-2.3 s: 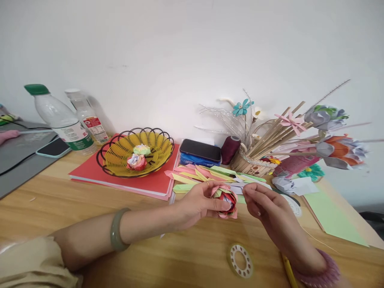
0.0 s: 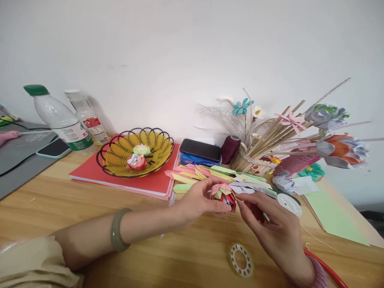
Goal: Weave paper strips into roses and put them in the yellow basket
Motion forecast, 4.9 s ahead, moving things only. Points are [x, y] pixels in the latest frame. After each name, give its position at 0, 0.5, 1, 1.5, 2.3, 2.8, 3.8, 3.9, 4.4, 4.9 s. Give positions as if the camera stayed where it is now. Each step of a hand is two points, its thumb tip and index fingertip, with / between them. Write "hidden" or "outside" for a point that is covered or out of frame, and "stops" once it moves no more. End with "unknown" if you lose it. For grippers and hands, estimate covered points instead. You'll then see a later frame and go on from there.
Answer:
left hand: [236, 210]/[228, 184] [236, 215]/[228, 187] [236, 216]/[228, 188] [237, 217]/[228, 188] [236, 218]/[229, 190] [235, 216]/[227, 188] [235, 203]/[228, 185] [234, 199]/[226, 186] [229, 188]/[228, 189] [232, 193]/[226, 195]
right hand: [240, 204]/[235, 198] [241, 203]/[237, 198] [239, 197]/[236, 201] [239, 202]/[235, 197] [237, 199]/[234, 203] [238, 202]/[235, 198] [247, 192]/[245, 204] [245, 193]/[242, 200] [233, 196]/[231, 208] [228, 203]/[230, 212]

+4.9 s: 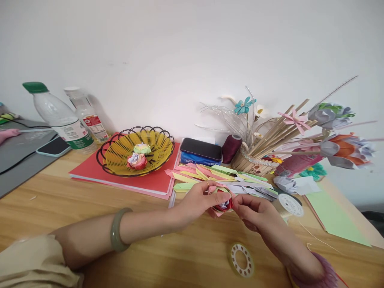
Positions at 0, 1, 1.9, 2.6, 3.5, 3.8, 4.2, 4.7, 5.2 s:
left hand: [234, 193]/[227, 195] [223, 180]/[230, 199] [238, 212]/[228, 185] [241, 216]/[228, 186] [239, 216]/[227, 189] [240, 217]/[228, 190] [240, 220]/[228, 192] [238, 214]/[231, 192] [232, 191]/[229, 194]
right hand: [229, 203]/[231, 212] [240, 203]/[234, 198] [241, 196]/[236, 199] [243, 201]/[241, 196] [240, 196]/[239, 198] [241, 204]/[236, 198] [239, 203]/[236, 198] [237, 199]/[237, 206] [249, 194]/[249, 203]

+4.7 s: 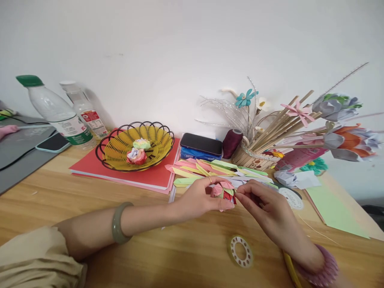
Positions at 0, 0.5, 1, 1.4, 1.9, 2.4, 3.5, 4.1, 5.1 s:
left hand: [238, 207]/[232, 186] [232, 184]/[229, 188] [232, 185]/[235, 185] [240, 205]/[237, 184] [242, 210]/[234, 184] [242, 208]/[235, 184] [243, 209]/[234, 185] [245, 210]/[235, 185] [236, 186]/[230, 190]
right hand: [237, 192]/[237, 200] [250, 188]/[249, 196] [241, 199]/[238, 193] [242, 197]/[239, 191] [241, 198]/[237, 191] [241, 196]/[239, 193] [242, 199]/[240, 194] [243, 191]/[241, 194] [233, 198]/[228, 203]

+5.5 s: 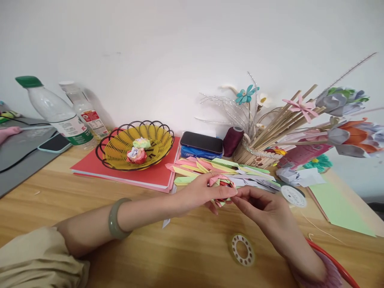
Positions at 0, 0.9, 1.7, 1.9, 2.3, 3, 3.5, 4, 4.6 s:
left hand: [240, 191]/[235, 195] [239, 195]/[235, 187] [244, 207]/[237, 183] [243, 208]/[236, 183] [245, 209]/[236, 184] [244, 211]/[237, 186] [242, 210]/[235, 182] [242, 210]/[234, 180] [237, 187]/[229, 175]
right hand: [232, 195]/[229, 199] [241, 195]/[238, 194] [241, 189]/[240, 195] [242, 192]/[241, 191] [247, 197]/[243, 191] [244, 193]/[240, 192] [240, 189]/[240, 195] [242, 197]/[240, 188] [255, 193]/[252, 194]

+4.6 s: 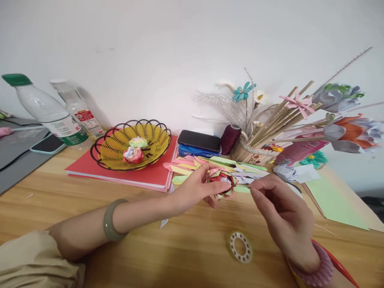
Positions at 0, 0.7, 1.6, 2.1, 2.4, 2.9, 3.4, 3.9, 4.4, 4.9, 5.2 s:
pink, green and red paper rose: [221, 184] [220, 186] [224, 189] [224, 190] [224, 192] [224, 191] [223, 191] [222, 191] [223, 193] [224, 186] [227, 186]
left hand: [234, 184]/[226, 173] [230, 188]/[227, 179] [242, 203]/[230, 181] [245, 206]/[232, 184] [245, 208]/[234, 187] [242, 206]/[232, 184] [238, 207]/[231, 183] [240, 204]/[232, 184] [238, 208]/[232, 184] [238, 201]/[226, 173] [234, 188]/[231, 178]
right hand: [252, 190]/[249, 192] [240, 191]/[237, 190] [238, 192]/[238, 192] [239, 194]/[239, 190] [238, 195]/[236, 194] [239, 196]/[238, 195] [235, 188]/[235, 195] [238, 196]/[234, 191] [238, 200]/[232, 190] [253, 185]/[243, 183] [251, 192]/[244, 185]

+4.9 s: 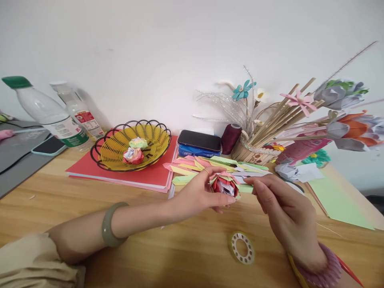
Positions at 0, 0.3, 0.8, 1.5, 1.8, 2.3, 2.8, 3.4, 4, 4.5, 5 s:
left hand: [239, 202]/[226, 173] [234, 188]/[232, 178] [228, 186]/[234, 196] [226, 181]/[233, 179] [212, 159]/[234, 168] [228, 187]/[226, 169] [239, 204]/[233, 175] [237, 207]/[233, 178] [240, 208]/[236, 180] [239, 208]/[234, 179] [237, 208]/[234, 179]
right hand: [254, 184]/[244, 183] [252, 192]/[245, 185] [240, 206]/[233, 197] [237, 207]/[233, 201] [246, 194]/[242, 190] [242, 194]/[240, 191] [243, 195]/[239, 190] [240, 190]/[238, 189] [239, 195]/[235, 190] [239, 194]/[235, 187] [241, 193]/[239, 190]

